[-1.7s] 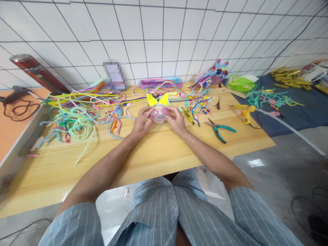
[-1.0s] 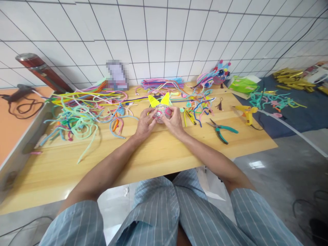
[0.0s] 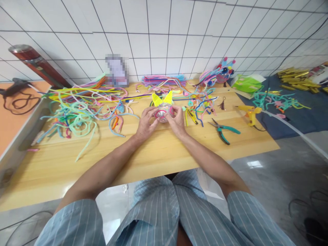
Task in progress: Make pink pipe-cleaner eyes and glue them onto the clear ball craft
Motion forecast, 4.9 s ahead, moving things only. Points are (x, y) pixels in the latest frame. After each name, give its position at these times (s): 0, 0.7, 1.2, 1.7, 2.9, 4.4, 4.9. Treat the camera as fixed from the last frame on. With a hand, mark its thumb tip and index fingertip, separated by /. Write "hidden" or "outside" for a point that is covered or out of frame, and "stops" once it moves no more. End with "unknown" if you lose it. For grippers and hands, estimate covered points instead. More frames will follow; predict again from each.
left hand: (159, 119)/(159, 109) (159, 119)/(159, 111) (159, 118)/(160, 111) (158, 118)/(160, 111) (158, 115)/(157, 111) (159, 118)/(160, 112) (148, 103)/(155, 112)

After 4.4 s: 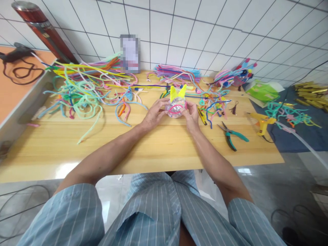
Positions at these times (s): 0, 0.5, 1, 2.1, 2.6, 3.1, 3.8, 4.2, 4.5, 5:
clear ball craft with yellow ears and pink eyes: (176, 107) (176, 106) (176, 107) (174, 106) (174, 106) (173, 106) (174, 106) (174, 108) (173, 109) (171, 112)
left hand: (170, 112)/(171, 106) (160, 95)/(165, 106) (163, 96)/(166, 105) (169, 104)/(165, 105) (173, 118)/(170, 97) (175, 117)/(171, 99) (175, 118)/(170, 99) (170, 112)/(169, 101) (161, 97)/(162, 101) (161, 101)/(156, 92)
right hand: (180, 108)/(185, 103) (179, 109)/(184, 102) (179, 109)/(183, 102) (178, 109)/(183, 102) (179, 108)/(183, 102) (179, 108)/(181, 102) (179, 108)/(181, 101) (181, 106)/(181, 101) (180, 107)/(180, 102) (176, 113)/(176, 104)

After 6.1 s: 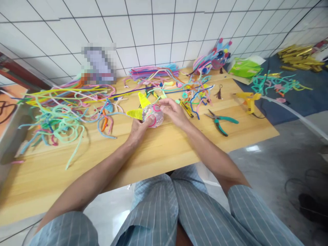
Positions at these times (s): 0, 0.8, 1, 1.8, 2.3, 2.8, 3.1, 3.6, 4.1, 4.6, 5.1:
clear ball craft with yellow ears and pink eyes: (152, 115) (152, 116) (153, 117) (157, 119) (158, 121) (158, 121) (158, 122) (158, 122) (158, 122) (155, 117) (150, 117)
yellow and black utility knife: (187, 109) (188, 113) (192, 99) (167, 108) (167, 110) (167, 111) (167, 111) (167, 111) (167, 111) (170, 107) (164, 110)
left hand: (155, 115)/(152, 109) (158, 122)/(151, 108) (159, 124)/(152, 109) (159, 127)/(154, 111) (158, 129)/(152, 115) (159, 130)/(153, 113) (158, 130)/(151, 114) (158, 130)/(151, 114) (159, 130)/(150, 113) (159, 123)/(150, 109) (156, 116)/(150, 108)
right hand: (160, 106)/(159, 103) (189, 111)/(186, 112) (186, 101)/(184, 101) (171, 110)/(167, 111) (170, 113)/(168, 114) (170, 113)/(169, 115) (170, 113)/(170, 116) (171, 113)/(170, 115) (171, 113)/(170, 115) (172, 110)/(172, 113) (164, 113)/(166, 116)

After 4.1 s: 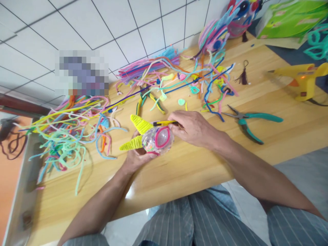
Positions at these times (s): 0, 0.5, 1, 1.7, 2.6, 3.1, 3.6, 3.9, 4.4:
clear ball craft with yellow ears and pink eyes: (157, 139) (151, 135) (145, 135) hidden (147, 126) (147, 125) stops
yellow and black utility knife: (166, 123) (166, 122) (154, 133) (159, 120) (152, 129) (153, 127) stops
left hand: (157, 154)/(148, 126) (154, 148)/(146, 121) (150, 138)/(144, 121) unknown
right hand: (172, 125)/(171, 128) (171, 123)/(172, 127) (161, 131)/(164, 133) (162, 120)/(172, 124) (159, 128)/(161, 127) (160, 126)/(161, 125) stops

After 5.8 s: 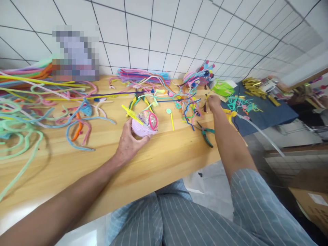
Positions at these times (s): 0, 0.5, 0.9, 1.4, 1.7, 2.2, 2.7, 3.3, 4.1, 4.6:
clear ball craft with yellow ears and pink eyes: (144, 123) (147, 122) (146, 119) (148, 120) (150, 119) (155, 116) (155, 116) (153, 119) (141, 112) (141, 112)
yellow and black utility knife: (198, 99) (205, 104) stops
left hand: (151, 135)/(137, 120) (150, 135)/(142, 122) (146, 130)/(143, 114) (147, 131)/(144, 115) (146, 132)/(141, 113) (142, 126)/(142, 128) (145, 128)/(144, 130) (145, 128)/(144, 129) (150, 132)/(147, 137) (152, 135)/(149, 139)

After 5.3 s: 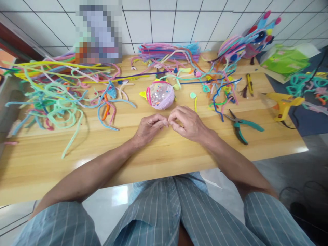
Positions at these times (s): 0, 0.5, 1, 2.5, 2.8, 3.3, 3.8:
clear ball craft with yellow ears and pink eyes: (160, 95) (160, 95) (160, 95) (161, 103) (161, 105) stops
left hand: (170, 122)/(167, 126) (170, 122)/(168, 126) (169, 120)/(167, 125) (157, 107)/(152, 98) (156, 111)/(153, 103) (159, 112)/(158, 103) (159, 114)/(158, 107)
right hand: (170, 121)/(170, 124) (172, 119)/(172, 122) (169, 119)/(169, 123) (168, 109)/(172, 92) (169, 112)/(172, 97) (171, 108)/(171, 101) (169, 110)/(170, 104)

